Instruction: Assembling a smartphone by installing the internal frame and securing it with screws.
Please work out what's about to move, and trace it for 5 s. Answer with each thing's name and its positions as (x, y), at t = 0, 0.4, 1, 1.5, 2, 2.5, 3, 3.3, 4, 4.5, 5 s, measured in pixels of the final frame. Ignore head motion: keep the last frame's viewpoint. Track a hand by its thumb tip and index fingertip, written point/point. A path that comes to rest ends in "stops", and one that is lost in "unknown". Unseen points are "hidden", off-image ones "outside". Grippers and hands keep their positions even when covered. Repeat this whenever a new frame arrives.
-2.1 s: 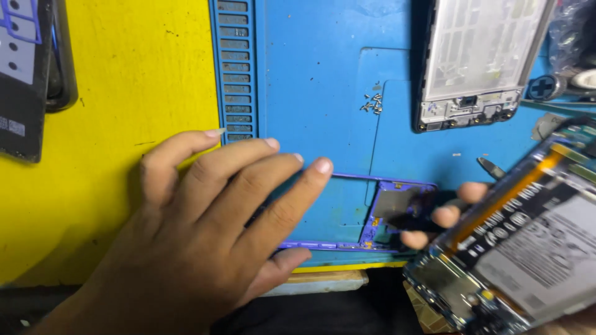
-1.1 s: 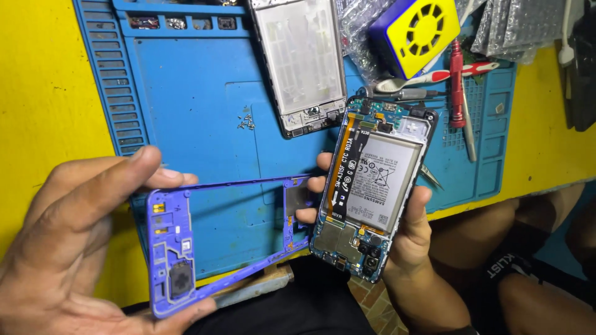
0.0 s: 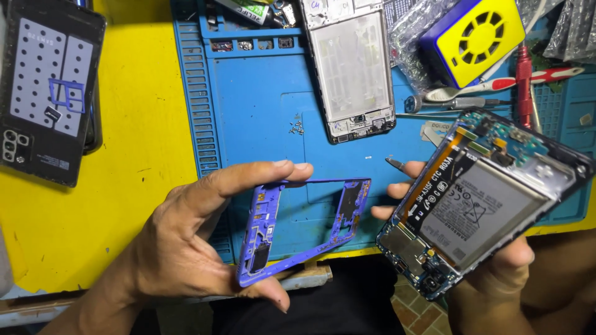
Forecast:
purple phone midframe: (305, 226) (310, 239) (321, 271) (320, 261) (300, 250) (306, 238) (284, 289) (278, 304) (393, 252) (413, 236) (347, 324)
smartphone body with exposed battery: (475, 203) (466, 223) (334, 252) (328, 264) (305, 260) (307, 250) (286, 278) (281, 295) (393, 257) (412, 241) (343, 313)
left hand: (279, 310)/(280, 167) outside/(295, 146) outside/(357, 215) outside/(345, 224) (289, 312)/(279, 245) (262, 303)/(253, 247) (253, 333)/(265, 273) (275, 325)/(273, 280) (291, 331)/(299, 296) (315, 297)/(326, 258) outside/(334, 329)
right hand: (522, 255)/(432, 160) (458, 306)/(491, 198) (332, 284)/(362, 254) (337, 275)/(351, 249) (317, 273)/(318, 262) (306, 271)/(283, 268) (302, 299)/(298, 249) (293, 313)/(283, 278) (419, 240)/(406, 213) (447, 233)/(436, 202) (353, 311)/(360, 270)

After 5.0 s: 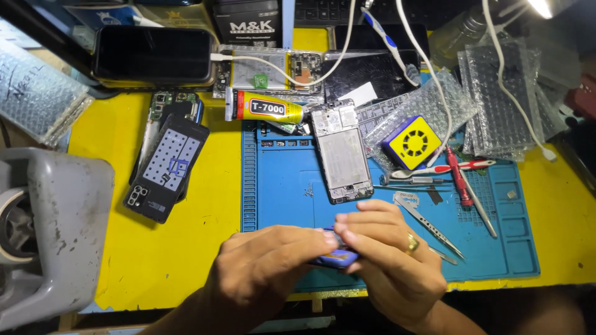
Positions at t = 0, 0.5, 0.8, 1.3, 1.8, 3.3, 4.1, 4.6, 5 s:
purple phone midframe: (337, 255) (309, 213) (327, 221) (347, 254) (335, 246) (286, 258) (283, 260) (284, 252) (286, 250)
smartphone body with exposed battery: (335, 249) (308, 224) (327, 224) (347, 255) (329, 235) (294, 247) (292, 249) (295, 241) (296, 239)
left hand: (310, 262)/(330, 248) (258, 223)/(248, 205) (287, 227)/(286, 214) (345, 266)/(354, 236) (337, 266)/(346, 247) (282, 270)/(281, 256) (304, 255)/(302, 243) (298, 246)/(294, 236) (298, 245)/(294, 235)
right hand: (342, 262)/(345, 238) (374, 243)/(367, 217) (387, 241)/(381, 216) (364, 265)/(352, 236) (354, 267)/(344, 242) (306, 260)/(301, 232) (326, 249)/(299, 235) (316, 245)/(308, 228) (315, 248)/(312, 221)

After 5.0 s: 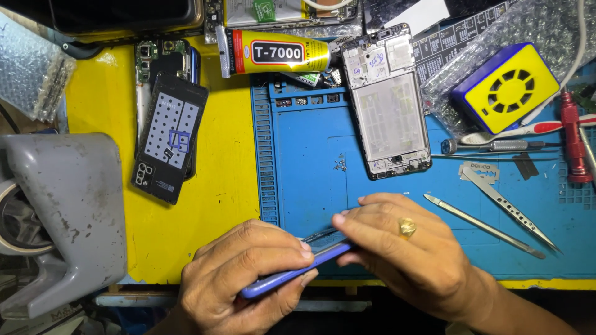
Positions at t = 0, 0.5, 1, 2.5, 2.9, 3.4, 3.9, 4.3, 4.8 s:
purple phone midframe: (298, 269) (294, 266) (296, 269) (301, 277) (303, 280) (317, 289) (344, 250) (346, 242) (355, 244)
smartphone body with exposed battery: (312, 253) (306, 256) (307, 258) (308, 271) (310, 273) (321, 273) (346, 250) (348, 244) (356, 244)
left hand: (314, 268)/(307, 254) (323, 265)/(313, 251) (325, 266)/(318, 254) (322, 268)/(315, 266) (322, 271)/(318, 268) (304, 326)/(316, 301) (313, 284)/(325, 275) (307, 268)/(315, 260) (313, 278)/(322, 261)
right hand: (340, 260)/(336, 224) (377, 279)/(333, 247) (369, 279)/(337, 251) (371, 294)/(323, 265) (365, 296)/(321, 267) (359, 288)/(342, 262) (376, 268)/(364, 267) (372, 266)/(359, 264) (369, 264)/(359, 262)

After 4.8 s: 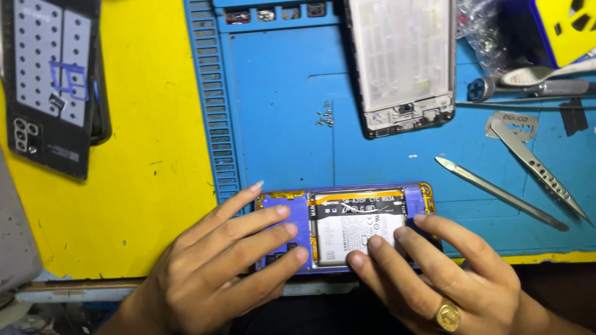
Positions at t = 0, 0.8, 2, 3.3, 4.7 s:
purple phone midframe: (346, 229) (345, 225) (347, 220) (334, 222) (334, 222)
silver precision screwdriver: (540, 89) (540, 89) (540, 89) (537, 84) (373, 256)
left hand: (291, 279)/(303, 257) (304, 270)/(314, 256) (297, 273)/(286, 269) (281, 210)/(266, 209) (283, 205)/(280, 207)
right hand: (364, 253)/(352, 252) (385, 265)/(364, 253) (394, 287)/(364, 258) (556, 104)/(561, 90) (339, 275)/(311, 227)

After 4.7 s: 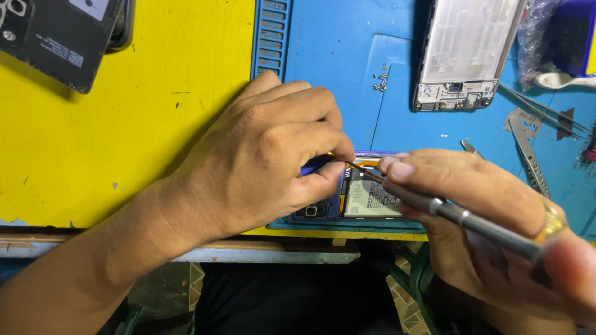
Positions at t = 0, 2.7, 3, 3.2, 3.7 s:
silver precision screwdriver: (447, 210) hidden (403, 195) (405, 205) (415, 203)
left hand: (342, 157)/(341, 158) (340, 143)/(338, 128) (356, 78)/(346, 89) (365, 67)/(370, 81) (360, 94)/(361, 89)

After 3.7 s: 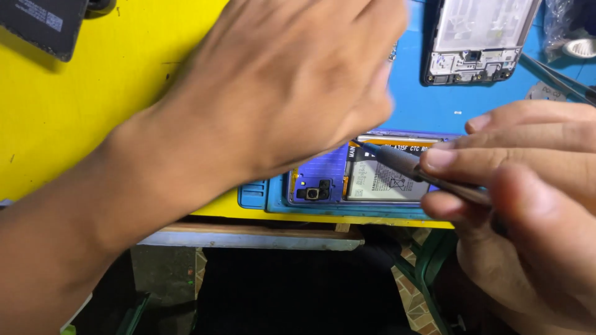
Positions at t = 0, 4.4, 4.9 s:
silver precision screwdriver: (424, 172) (533, 127) (469, 259)
right hand: (449, 204)/(517, 178) outside/(581, 147) (531, 304)/(521, 263)

